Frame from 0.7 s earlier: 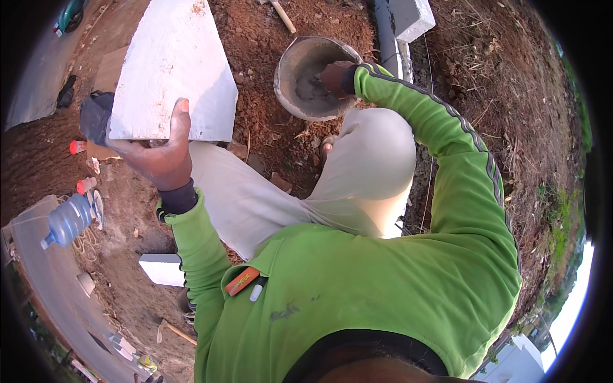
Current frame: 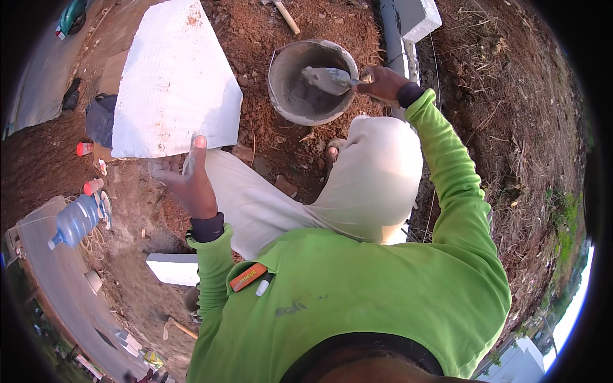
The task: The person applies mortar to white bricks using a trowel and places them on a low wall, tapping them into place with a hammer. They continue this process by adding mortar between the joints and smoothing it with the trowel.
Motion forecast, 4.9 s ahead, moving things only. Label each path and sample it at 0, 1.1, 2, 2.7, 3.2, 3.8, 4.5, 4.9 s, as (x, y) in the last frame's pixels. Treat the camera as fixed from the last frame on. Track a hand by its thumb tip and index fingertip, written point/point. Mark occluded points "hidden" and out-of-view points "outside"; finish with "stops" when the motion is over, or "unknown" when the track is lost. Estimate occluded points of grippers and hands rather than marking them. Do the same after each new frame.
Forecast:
large white brick: (177, 88) (195, 101) (195, 101) (195, 101) (180, 88) (280, 108) (228, 41) (212, 45)
metal trowel with wooden handle: (345, 80) (366, 77) (394, 112) (389, 107) (389, 120) (411, 88) (277, 11) outside
gray mortar bucket: (312, 82) (340, 68) (377, 103) stops
left hand: (202, 138)/(162, 145) (283, 62)/(291, 58) (305, 95)/(316, 91) (274, 124)/(267, 95) (244, 130)/(237, 96) (242, 129)/(206, 100) (222, 58)/(176, 39) (206, 56)/(164, 42)
right hand: (356, 89)/(368, 81) (378, 88)/(377, 82) (402, 125)/(411, 121) (399, 124)/(405, 122) (404, 131)/(407, 137) (436, 117)/(413, 108) (304, 40)/(292, 8) (320, 28)/(316, 1)

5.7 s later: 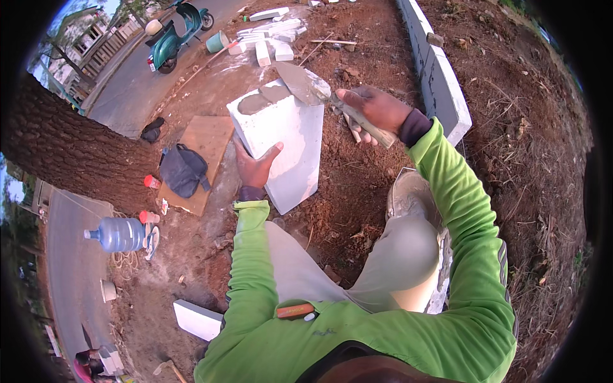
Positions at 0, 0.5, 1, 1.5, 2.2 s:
metal trowel with wooden handle: (324, 96) (316, 82) (440, 194) (433, 222) (330, 87)
left hand: (280, 144)/(250, 127) (282, 137)/(248, 123) (271, 134)/(231, 124) (277, 138)/(238, 124) (280, 141)/(240, 130)
right hand: (338, 93)/(343, 116) (335, 113)/(331, 89) (450, 210)/(453, 202) (443, 224)/(448, 239) (353, 119)/(352, 98)

